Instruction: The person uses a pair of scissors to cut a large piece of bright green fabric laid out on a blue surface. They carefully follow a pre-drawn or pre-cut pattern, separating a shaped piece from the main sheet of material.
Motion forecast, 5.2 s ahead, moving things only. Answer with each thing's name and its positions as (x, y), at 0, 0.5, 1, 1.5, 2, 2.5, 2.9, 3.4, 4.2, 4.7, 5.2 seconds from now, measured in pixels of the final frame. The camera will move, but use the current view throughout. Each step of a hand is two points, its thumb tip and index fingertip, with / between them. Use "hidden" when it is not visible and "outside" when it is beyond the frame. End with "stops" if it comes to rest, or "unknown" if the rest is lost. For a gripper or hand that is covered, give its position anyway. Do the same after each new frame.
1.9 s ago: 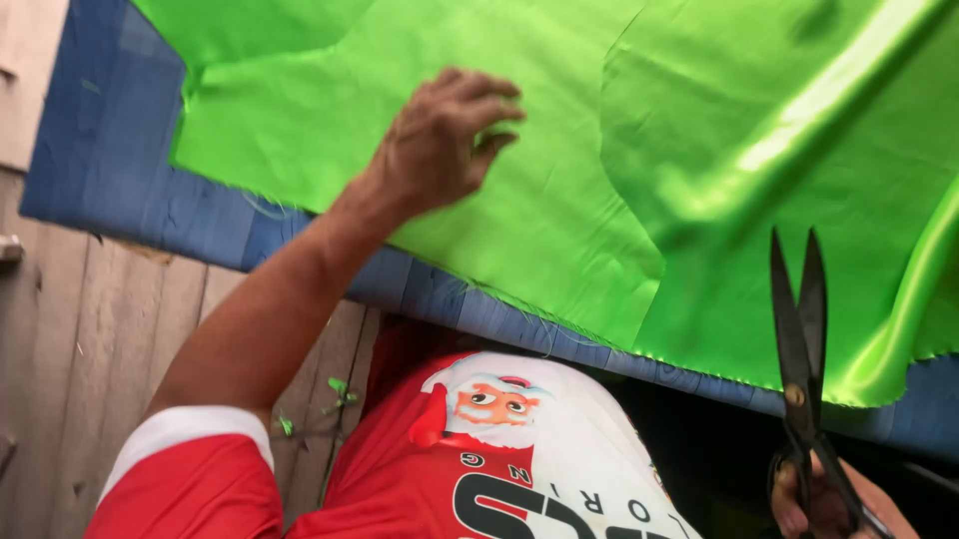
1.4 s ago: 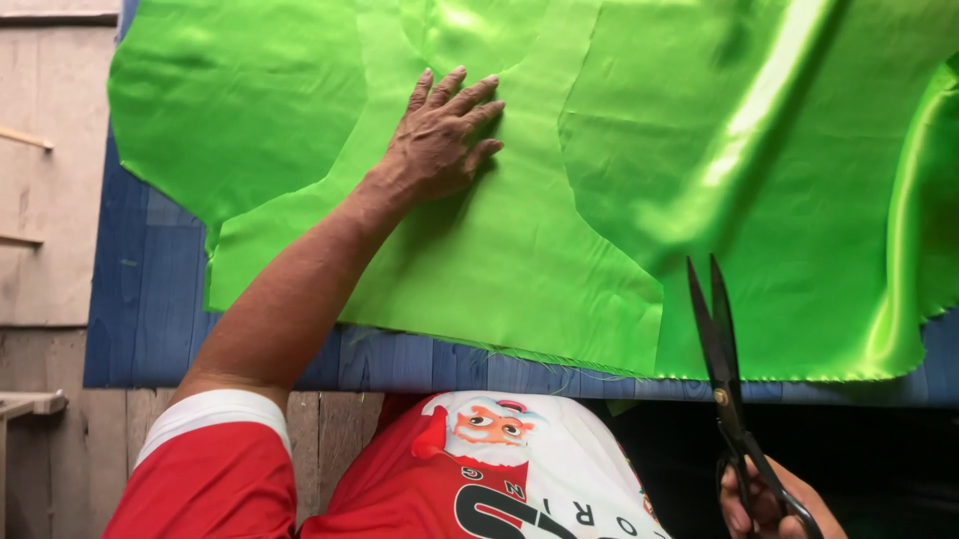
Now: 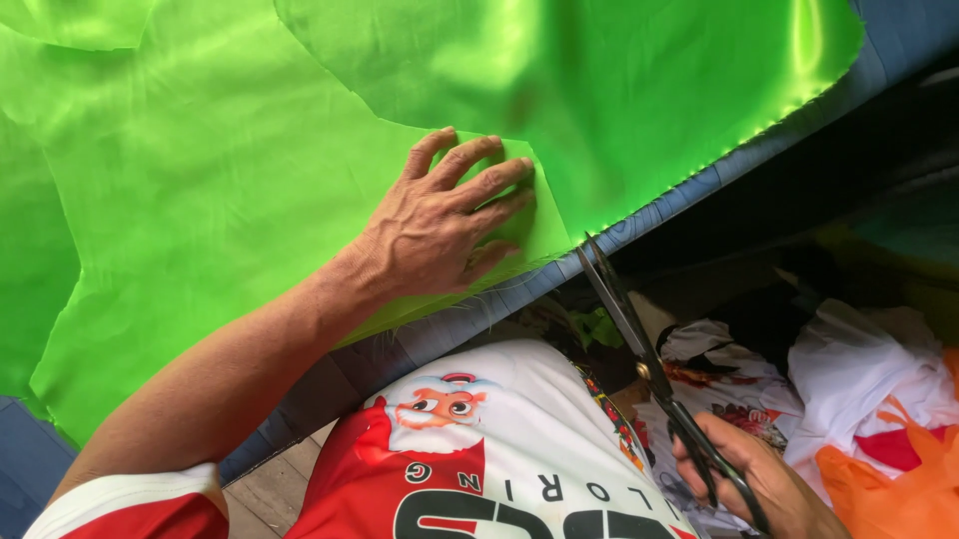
black tailor's scissors: (649, 371) (611, 340) (607, 334) (594, 304) (592, 290) (639, 271) (696, 199) (718, 155) (727, 155) (706, 182) (686, 192)
left hand: (516, 247)/(532, 196) (518, 246)/(534, 194) (515, 241)/(532, 193) (515, 238)/(529, 190) (511, 235)/(523, 194) (509, 238)/(524, 190) (503, 225)/(502, 199) (510, 286)/(514, 283) (508, 271)/(526, 273) (511, 267)/(523, 264) (515, 265)/(524, 262)
right hand: (718, 469)/(673, 461) (630, 435)/(624, 427) (628, 432)/(626, 426) (611, 395)/(618, 407) (609, 383)/(617, 387) (695, 368)/(692, 367) (818, 252)/(808, 260) (865, 137)/(873, 131) (866, 135)/(859, 125) (808, 167)/(736, 185) (772, 188)/(705, 203)

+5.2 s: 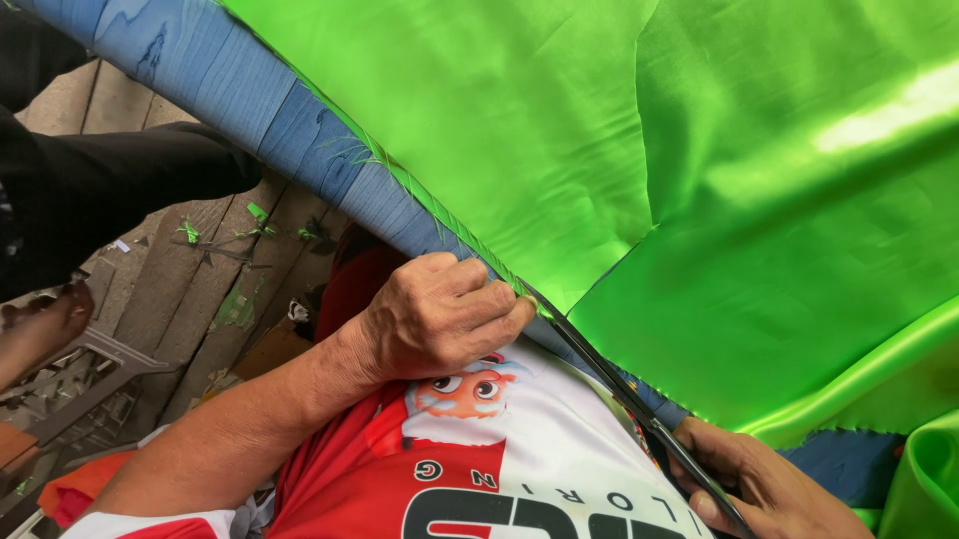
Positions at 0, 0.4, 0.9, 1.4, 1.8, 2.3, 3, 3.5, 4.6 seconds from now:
black tailor's scissors: (640, 412) (642, 411) (635, 403) (628, 384) (605, 355) (584, 327) (546, 299) (524, 275) (475, 216)
thin frayed green fabric strip: (514, 283) (512, 284) (510, 284) (501, 279) (486, 270) (455, 245) (473, 257) (469, 249) (452, 219)
left hand: (520, 299)/(525, 304) (516, 300)/(525, 305) (513, 303)/(524, 307) (516, 301)/(513, 312) (512, 303)/(509, 310) (507, 303)/(498, 315) (503, 306)/(486, 322) (500, 305)/(476, 325) (498, 298)/(482, 323)
right hand: (694, 498)/(627, 424) (696, 496)/(634, 445) (683, 481)/(645, 465) (681, 470)/(661, 461) (648, 444)/(653, 438) (631, 416)/(637, 415) (583, 384)/(599, 388) (567, 365)/(588, 369) (517, 307)/(549, 311)

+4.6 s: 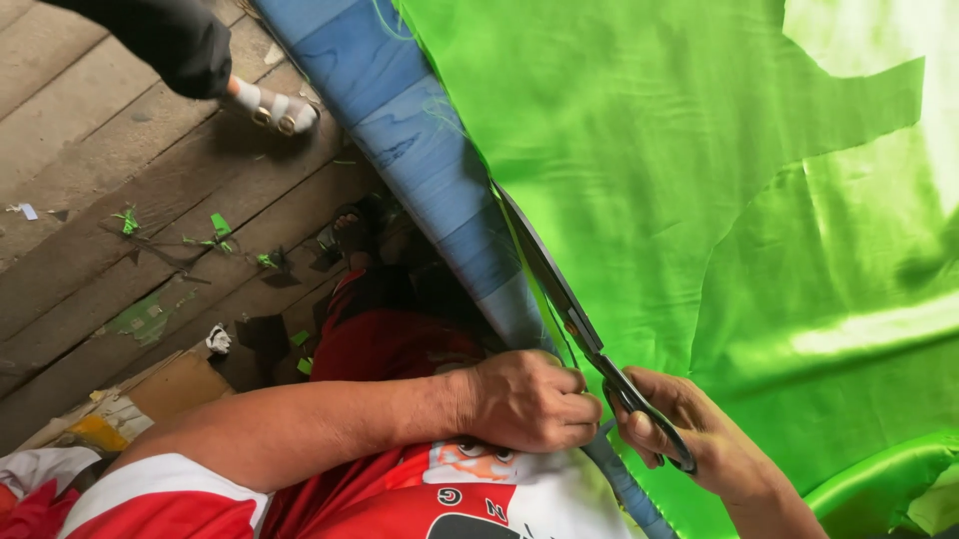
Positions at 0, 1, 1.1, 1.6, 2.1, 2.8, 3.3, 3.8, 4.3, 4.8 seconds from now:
black tailor's scissors: (587, 338) (560, 362) (561, 390) (694, 532) outside (668, 520) (671, 513) (646, 502) (649, 499) (653, 493)
thin frayed green fabric strip: (559, 332) (520, 348) (492, 342) hidden hidden hidden hidden hidden hidden hidden
left hand: (592, 408)/(566, 424) (425, 357)/(434, 357) (401, 328)/(402, 330) (559, 401)/(573, 402) (670, 406)/(682, 391) (660, 403)/(676, 378) stops
right hand: (631, 423)/(627, 427) (598, 464)/(593, 479) (595, 486)/(589, 490) outside outside outside outside outside outside outside

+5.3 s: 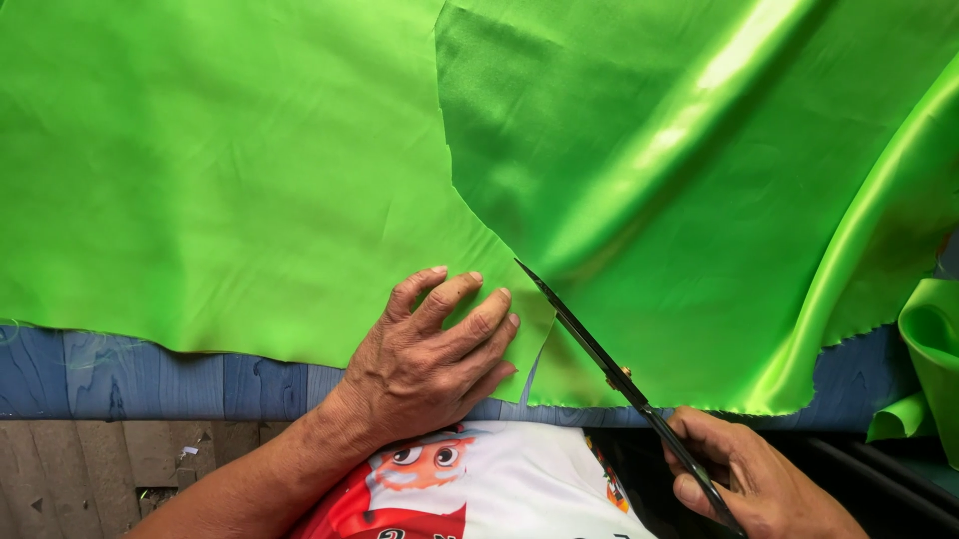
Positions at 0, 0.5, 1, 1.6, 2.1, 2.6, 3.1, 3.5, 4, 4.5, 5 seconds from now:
black tailor's scissors: (620, 380) (611, 372) (594, 356) (576, 334) (557, 319) (557, 318) (545, 310) (531, 337) (498, 334) (482, 337) (476, 311)
left hand: (512, 354)/(512, 324) (509, 353)/(508, 322) (507, 351)/(505, 323) (504, 352)/(506, 322) (505, 351)/(506, 322) (504, 353)/(506, 322) (423, 221)/(428, 177) (402, 238)/(431, 158) (402, 230)/(429, 152) stops
right hand: (673, 480)/(675, 477) (659, 477)/(656, 468) (634, 460)/(647, 459) (610, 435)/(634, 441) (591, 424)/(616, 428) (592, 420)/(615, 428) (584, 414)/(608, 426) (548, 444)/(572, 461) (494, 443)/(506, 463) (461, 444)/(488, 472) (452, 414)/(472, 444)

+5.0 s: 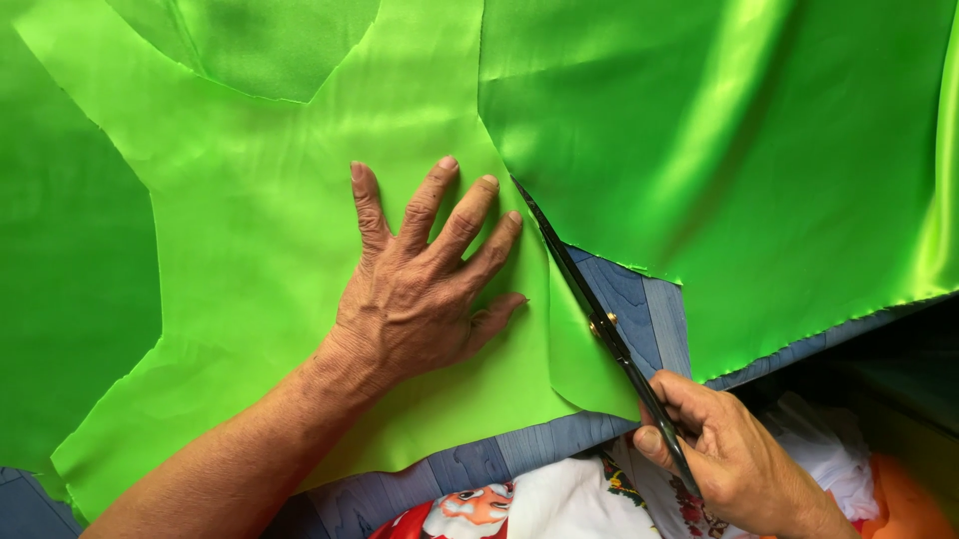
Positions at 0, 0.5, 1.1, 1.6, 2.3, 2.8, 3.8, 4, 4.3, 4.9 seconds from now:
black tailor's scissors: (604, 325) (589, 301) (578, 285) (572, 275) (567, 279) (541, 295) (486, 275) (481, 272) (479, 255) (471, 236)
left hand: (527, 295)/(517, 219) (523, 296)/(517, 219) (519, 298)/(513, 220) (519, 299)/(512, 221) (521, 290)/(513, 223) (444, 136)/(456, 20) (455, 140)/(468, 22) stops
right hand: (635, 429)/(662, 445) (619, 409)/(646, 421) (605, 394)/(633, 408) (596, 383)/(622, 398) (607, 388)/(621, 399) (562, 385)/(576, 414) (458, 378)/(473, 407) (454, 377)/(467, 406) (456, 357)/(465, 394) (448, 334)/(461, 375)

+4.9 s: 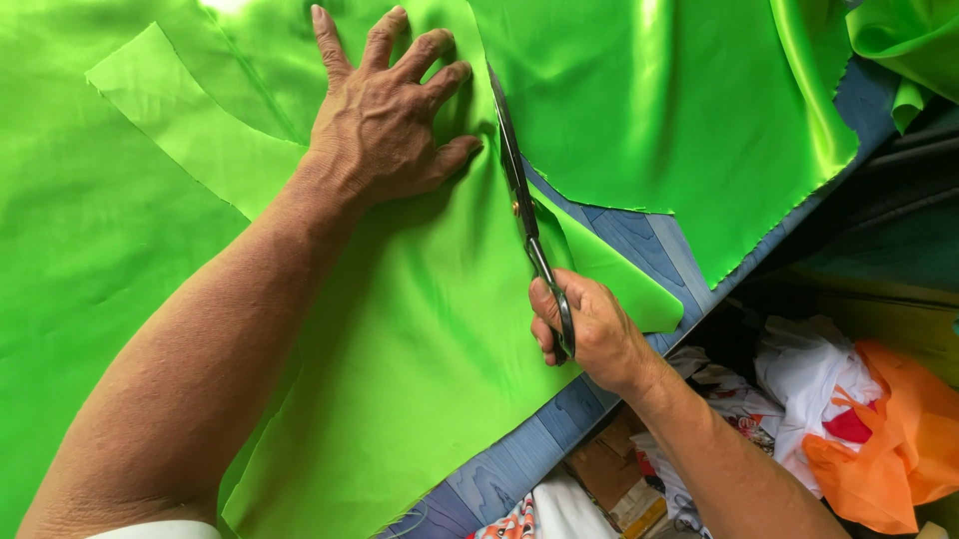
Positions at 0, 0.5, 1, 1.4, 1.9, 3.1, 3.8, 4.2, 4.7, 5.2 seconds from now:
black tailor's scissors: (523, 207) (518, 188) (509, 176) (510, 152) (507, 151) (512, 123) (506, 111) (505, 102) (503, 98) (501, 90)
left hand: (487, 143)/(471, 63) (487, 146)/(472, 62) (481, 149)/(466, 66) (482, 151)/(467, 69) (484, 147)/(470, 65) (483, 151)/(466, 70) (480, 150)/(464, 70) (462, 155)/(460, 84) stops
right hand: (531, 283)/(545, 320) (532, 265)/(539, 297) (525, 249)/(537, 287) (529, 220)/(526, 260) (522, 221)/(535, 264) (532, 188)/(542, 232) (525, 172)/(537, 212) (523, 146)/(528, 196) (519, 150)/(534, 198) (518, 141)/(528, 188)

